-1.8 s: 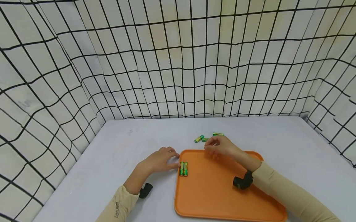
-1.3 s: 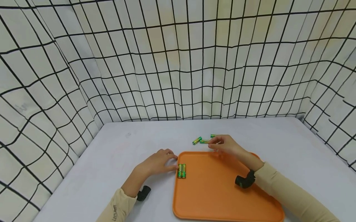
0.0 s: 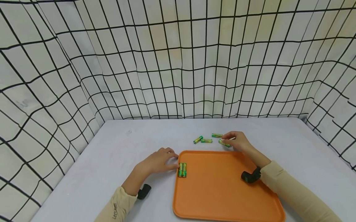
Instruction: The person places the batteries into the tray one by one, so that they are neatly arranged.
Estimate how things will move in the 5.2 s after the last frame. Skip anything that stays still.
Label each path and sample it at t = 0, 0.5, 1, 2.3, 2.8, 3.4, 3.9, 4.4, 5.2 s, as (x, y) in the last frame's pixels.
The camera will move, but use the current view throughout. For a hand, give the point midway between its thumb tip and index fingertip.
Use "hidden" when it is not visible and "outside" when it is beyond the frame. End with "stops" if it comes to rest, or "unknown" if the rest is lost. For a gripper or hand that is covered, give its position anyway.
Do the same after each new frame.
green and yellow battery: (224, 144) (224, 144) (223, 143) (221, 142) (220, 143) (214, 148) (210, 153) (203, 158) (197, 164)
right hand: (215, 139) (216, 142) (216, 143) (215, 142) (213, 143) (208, 148) (204, 153) (198, 157) (191, 164)

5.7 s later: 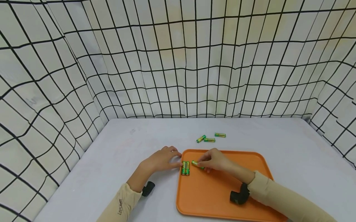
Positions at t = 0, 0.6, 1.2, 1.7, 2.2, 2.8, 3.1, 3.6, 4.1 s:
right hand: (191, 164) (189, 163) (187, 164) (187, 166) (188, 164) (189, 163) (191, 159) (192, 155) (193, 153)

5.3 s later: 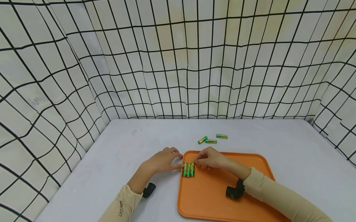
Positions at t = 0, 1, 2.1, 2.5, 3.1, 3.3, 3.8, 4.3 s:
right hand: (189, 162) (194, 151) (202, 140) (205, 139) (207, 139) (206, 140) stops

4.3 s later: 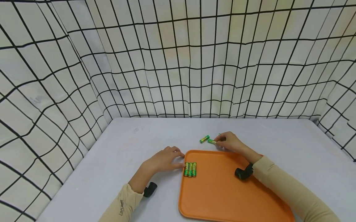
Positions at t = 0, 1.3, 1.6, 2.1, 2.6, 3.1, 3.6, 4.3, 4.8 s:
green and yellow battery: (212, 142) (211, 143) (211, 144) (209, 147) (209, 149) (208, 155) (206, 160) (204, 164) (203, 164)
right hand: (208, 142) (207, 143) (206, 145) (206, 148) (205, 150) (204, 155) (202, 160) (200, 164) (199, 164)

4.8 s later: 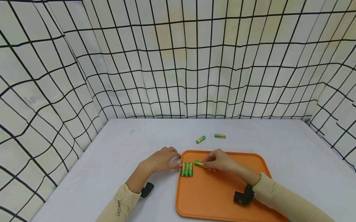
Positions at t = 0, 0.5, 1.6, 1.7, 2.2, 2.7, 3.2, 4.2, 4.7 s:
green and yellow battery: (199, 163) (198, 164) (197, 169) stops
right hand: (196, 164) (194, 164) (191, 166) (191, 166) (190, 165) (190, 165) (192, 164) (195, 155) (197, 151)

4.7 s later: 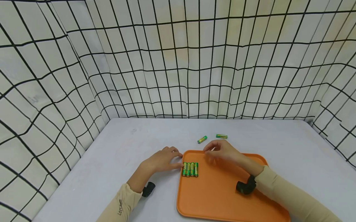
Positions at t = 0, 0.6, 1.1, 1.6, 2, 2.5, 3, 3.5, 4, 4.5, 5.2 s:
right hand: (198, 151) (204, 143) (206, 138) (207, 135) (208, 132) (213, 127) (216, 129) (216, 135) (213, 136) stops

